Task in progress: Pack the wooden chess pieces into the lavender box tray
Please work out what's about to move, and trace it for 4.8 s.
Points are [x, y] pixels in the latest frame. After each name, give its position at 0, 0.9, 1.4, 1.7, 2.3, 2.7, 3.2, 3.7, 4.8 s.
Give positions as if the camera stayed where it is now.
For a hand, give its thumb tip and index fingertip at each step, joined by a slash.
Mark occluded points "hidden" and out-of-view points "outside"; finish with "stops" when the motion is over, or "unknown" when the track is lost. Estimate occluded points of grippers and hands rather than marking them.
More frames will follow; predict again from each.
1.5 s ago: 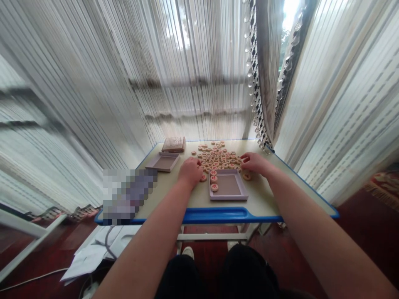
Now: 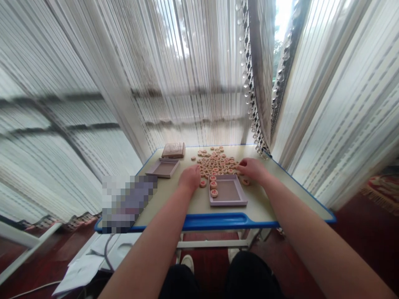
left hand: [197, 168]/[200, 166] [201, 169]/[202, 168] [200, 171]/[203, 171] [199, 171]/[203, 171] [198, 171]/[202, 169] [189, 170]/[193, 168] [198, 171]/[200, 167] [195, 171]/[198, 171] unknown
right hand: [237, 167]/[238, 168] [228, 163]/[223, 162] [225, 164]/[221, 164] [225, 163]/[222, 167] [237, 160]/[233, 159] [237, 165]/[233, 166] [231, 166]/[230, 165] [232, 165]/[231, 163] [229, 161]/[229, 164]

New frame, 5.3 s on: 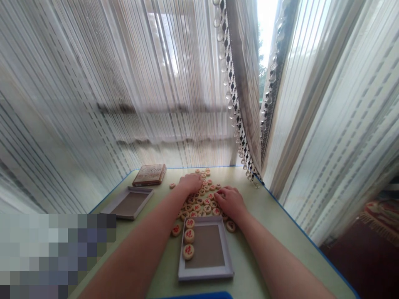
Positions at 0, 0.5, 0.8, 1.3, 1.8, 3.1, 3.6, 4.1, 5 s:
left hand: [204, 178]/[203, 176] [212, 176]/[211, 177] [204, 180]/[211, 180] [185, 178]/[190, 175] [164, 197]/[174, 183] [176, 186]/[181, 178] [194, 192]/[194, 190] [189, 191]/[193, 190] [187, 189]/[190, 184]
right hand: [216, 193]/[216, 195] [216, 193]/[216, 195] [216, 192]/[217, 195] [216, 194]/[215, 186] [213, 195]/[211, 189] [216, 192]/[214, 193] [216, 192]/[214, 194] [216, 192]/[214, 194] [208, 215]/[206, 217]

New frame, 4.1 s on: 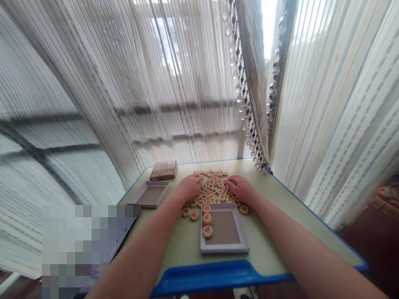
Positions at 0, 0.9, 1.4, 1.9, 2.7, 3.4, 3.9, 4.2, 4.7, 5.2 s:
lavender box tray: [223, 228] [226, 224] [226, 219] stops
round wooden chess piece with red character: hidden [223, 196] [221, 184] [222, 195] [223, 212] [212, 216] stops
left hand: [202, 182]/[204, 181] [199, 180]/[201, 176] [220, 185]/[218, 179] [200, 192]/[206, 189] [206, 193]/[205, 198] [208, 198]/[211, 197] [208, 199]/[213, 199] [207, 196]/[210, 195] stops
right hand: [226, 181]/[224, 184] [221, 201]/[220, 203] [221, 190]/[219, 185] [222, 199]/[221, 195] [223, 213]/[223, 210] [213, 223]/[213, 215] [214, 223]/[212, 218] [219, 222]/[220, 223] [221, 218]/[218, 221] [220, 215]/[213, 215]

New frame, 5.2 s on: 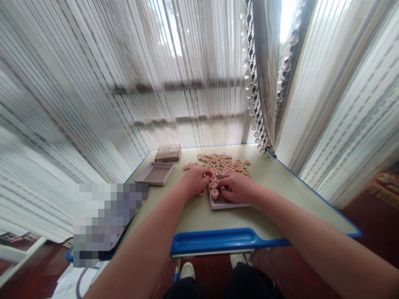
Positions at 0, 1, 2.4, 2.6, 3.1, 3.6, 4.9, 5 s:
left hand: [208, 176]/[214, 176] [210, 176]/[212, 177] [197, 169]/[199, 168] [195, 170]/[197, 170] [181, 171]/[186, 164] [180, 172]/[185, 165] [201, 171]/[203, 173] [201, 171]/[204, 171]
right hand: [223, 191]/[217, 192] [220, 186]/[215, 182] [228, 175]/[224, 175] [222, 186]/[217, 184] [216, 197]/[213, 194] [216, 197]/[214, 193] [238, 166]/[235, 166] [238, 166]/[234, 166]

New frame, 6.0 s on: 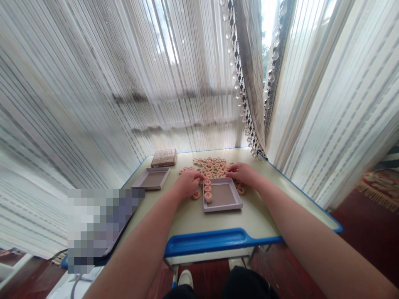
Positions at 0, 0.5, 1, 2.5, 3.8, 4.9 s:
round wooden chess piece with red character: hidden [232, 169] [231, 169] [210, 205] stops
right hand: [226, 174]/[227, 175] [229, 174]/[228, 174] [229, 174]/[231, 173] [215, 206]/[216, 202] [225, 173]/[223, 170] [223, 170]/[223, 174]

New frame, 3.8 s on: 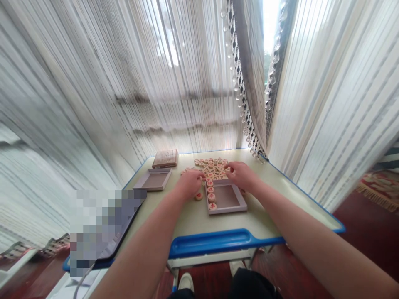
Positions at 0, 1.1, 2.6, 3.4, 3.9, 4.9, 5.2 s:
left hand: [198, 179]/[206, 179] [198, 182]/[209, 179] [188, 165]/[192, 168] [201, 168]/[201, 165] [205, 169]/[205, 168] [202, 173]/[202, 172] [202, 174]/[202, 173]

